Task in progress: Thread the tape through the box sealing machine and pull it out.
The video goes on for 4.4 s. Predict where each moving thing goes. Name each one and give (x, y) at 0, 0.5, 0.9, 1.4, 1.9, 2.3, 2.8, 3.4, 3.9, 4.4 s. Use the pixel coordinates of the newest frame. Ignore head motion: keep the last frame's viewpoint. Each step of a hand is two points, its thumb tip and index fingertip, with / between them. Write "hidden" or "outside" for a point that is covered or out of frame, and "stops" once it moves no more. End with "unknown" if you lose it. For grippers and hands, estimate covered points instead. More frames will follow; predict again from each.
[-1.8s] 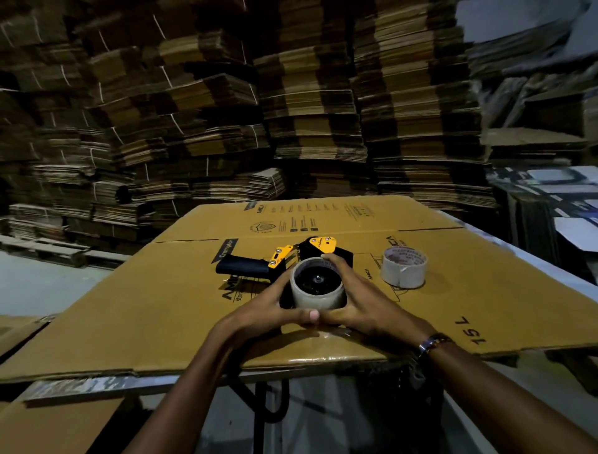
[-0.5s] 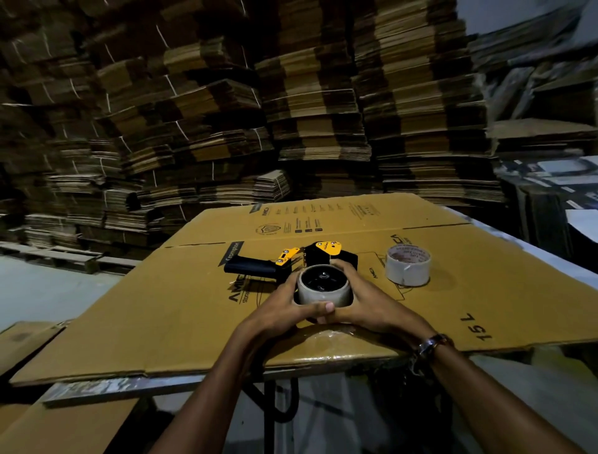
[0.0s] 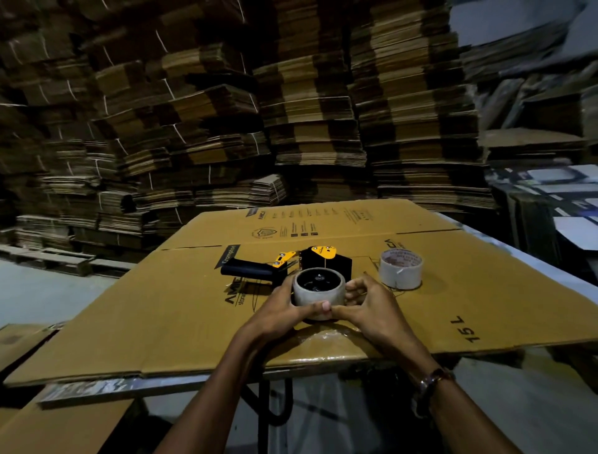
left hand: (330, 306)/(310, 272) (328, 303)/(309, 270) (331, 306)/(311, 271) (317, 300)/(297, 290) (327, 294)/(297, 286) (325, 298)/(294, 271) (325, 300)/(302, 268) (318, 306)/(307, 271) (314, 309)/(310, 274) (327, 300)/(311, 269)
right hand: (326, 310)/(344, 289) (328, 307)/(344, 287) (324, 313)/(326, 274) (317, 315)/(328, 278) (319, 312)/(326, 278) (326, 311)/(330, 281) (330, 307)/(345, 288) (325, 316)/(337, 287) (327, 317)/(334, 283) (323, 312)/(345, 288)

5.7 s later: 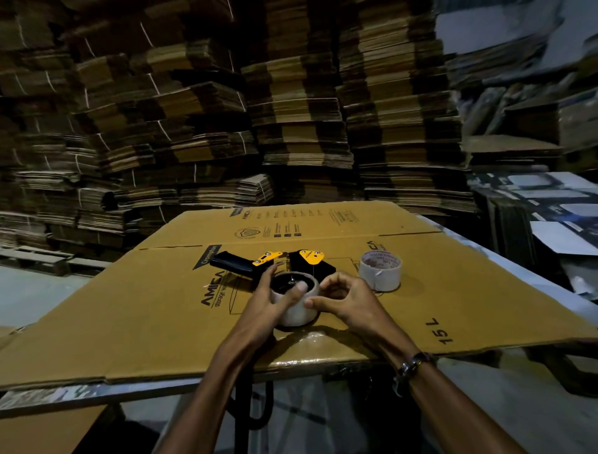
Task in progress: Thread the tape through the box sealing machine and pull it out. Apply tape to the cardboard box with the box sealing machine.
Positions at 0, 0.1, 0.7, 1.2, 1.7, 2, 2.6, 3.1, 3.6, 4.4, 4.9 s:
yellow and black tape dispenser: (276, 265) (275, 266) (277, 266) (276, 264) (275, 264) (274, 265) (275, 266) (276, 265) (276, 265) (273, 265) (268, 285)
clear tape roll with black center: (294, 297) (294, 296) (292, 296) (293, 292) (293, 293) (293, 294) (291, 294) (293, 294) (294, 294) (293, 293) (305, 286)
left hand: (306, 284)/(281, 261) (312, 296)/(278, 260) (301, 298)/(284, 266) (274, 281)/(275, 267) (290, 316)/(273, 265) (270, 311)/(269, 266) (286, 312)/(282, 313) (277, 317)/(275, 318) (281, 302)/(278, 304) (252, 264)/(250, 244) (242, 291)/(238, 277)
right hand: (304, 304)/(317, 294) (304, 303)/(318, 295) (320, 280)/(320, 291) (310, 295)/(297, 290) (306, 297)/(294, 291) (306, 296)/(295, 288) (302, 299)/(293, 291) (303, 298)/(294, 288) (302, 298)/(293, 289) (303, 297)/(295, 291) (311, 290)/(307, 279)

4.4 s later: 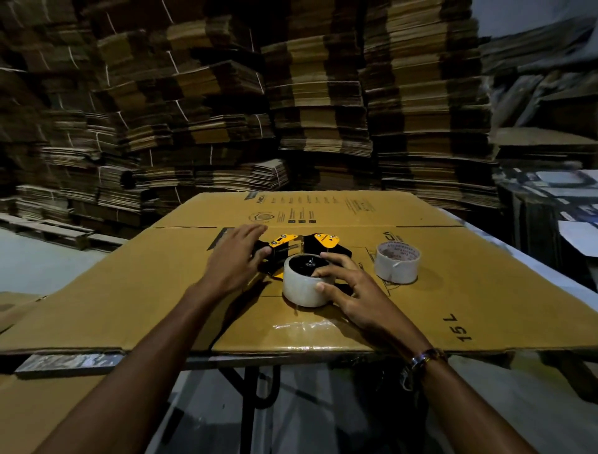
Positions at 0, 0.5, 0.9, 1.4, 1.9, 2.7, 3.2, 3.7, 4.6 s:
yellow and black tape dispenser: (288, 250) (282, 269) (285, 285) (312, 291) (314, 296) (322, 290) (323, 291) (317, 291) (318, 293)
clear tape roll with black center: (307, 279) (320, 273) (316, 270) (309, 262) (310, 262) (303, 258) stops
left hand: (267, 248)/(265, 228) (256, 274)/(252, 259) (280, 303)/(277, 298) (372, 332)/(364, 304) (292, 237)/(296, 234) (295, 260)/(297, 258) (292, 261)/(291, 256) (292, 266)/(287, 261) (292, 265)/(282, 253)
right hand: (318, 284)/(310, 277) (326, 277)/(322, 266) (320, 270)/(317, 262) (321, 266)/(317, 266) (307, 272)/(308, 245) (322, 299)/(303, 274) (324, 286)/(318, 256) (320, 276)/(323, 264) (317, 276)/(321, 275)

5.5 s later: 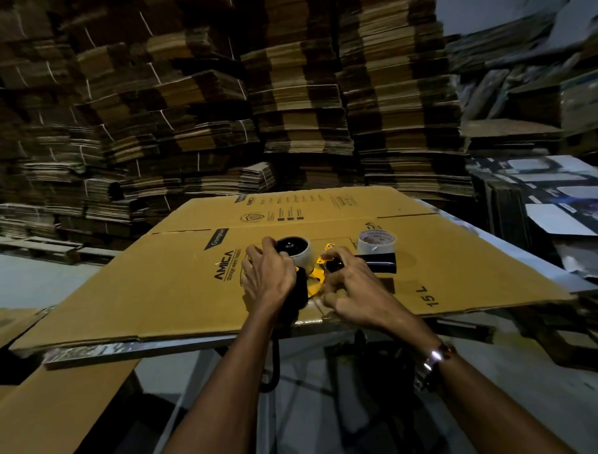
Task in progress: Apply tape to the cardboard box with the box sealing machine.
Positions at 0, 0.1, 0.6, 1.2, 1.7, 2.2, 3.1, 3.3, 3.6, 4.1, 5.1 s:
left hand: (281, 252)/(274, 245) (282, 252)/(275, 244) (281, 252)/(274, 246) (281, 252)/(275, 246) (281, 252)/(275, 245) (307, 326)/(307, 330) (298, 348)/(300, 352) (278, 343)/(280, 350) (246, 328)/(245, 332) (236, 302)/(235, 304) (244, 293)/(243, 291)
right hand: (326, 298)/(332, 307) (325, 300)/(335, 310) (336, 321)/(347, 329) (334, 318)/(349, 330) (331, 332)/(344, 348) (320, 333)/(333, 347) (300, 319)/(309, 323) (330, 304)/(327, 278) (336, 295)/(331, 241) (345, 285)/(326, 239) (331, 278)/(322, 241)

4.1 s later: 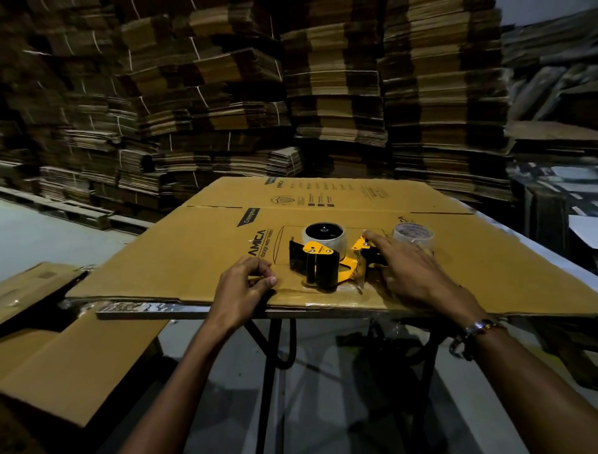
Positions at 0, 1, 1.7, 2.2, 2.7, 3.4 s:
yellow and black tape dispenser: (349, 262) (348, 262) (341, 261) (345, 260) (338, 248) (335, 197)
clear tape roll with black center: (323, 236) (322, 236) (319, 235) (320, 234) (317, 226) hidden
left hand: (273, 278)/(272, 280) (280, 271)/(280, 268) (275, 269)/(274, 266) (276, 265)/(276, 265) (279, 242)/(277, 242) (284, 173)/(284, 168)
right hand: (380, 274)/(366, 227) (368, 265)/(360, 228) (356, 264)/(355, 234) (354, 279)/(358, 233) (354, 263)/(355, 251) (352, 206)/(357, 200)

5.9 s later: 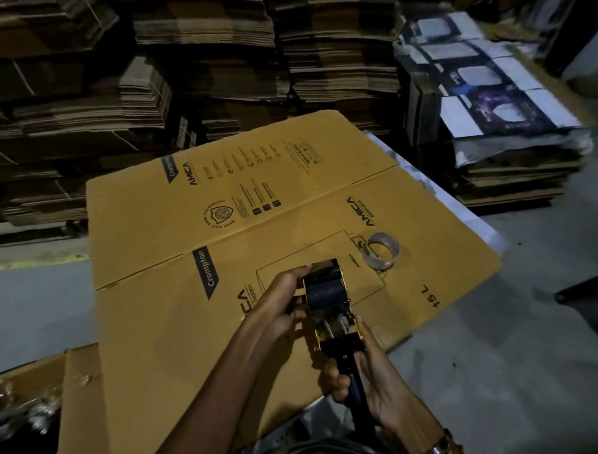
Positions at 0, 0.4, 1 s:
yellow and black tape dispenser: (336, 325) (350, 326) (377, 339)
clear tape roll with black center: hidden (369, 295) (397, 306)
left hand: (308, 265)/(317, 274) (326, 265)/(333, 268) (348, 252)/(356, 254)
right hand: (354, 315)/(319, 353) (376, 326)/(324, 349) (391, 345)/(343, 361)

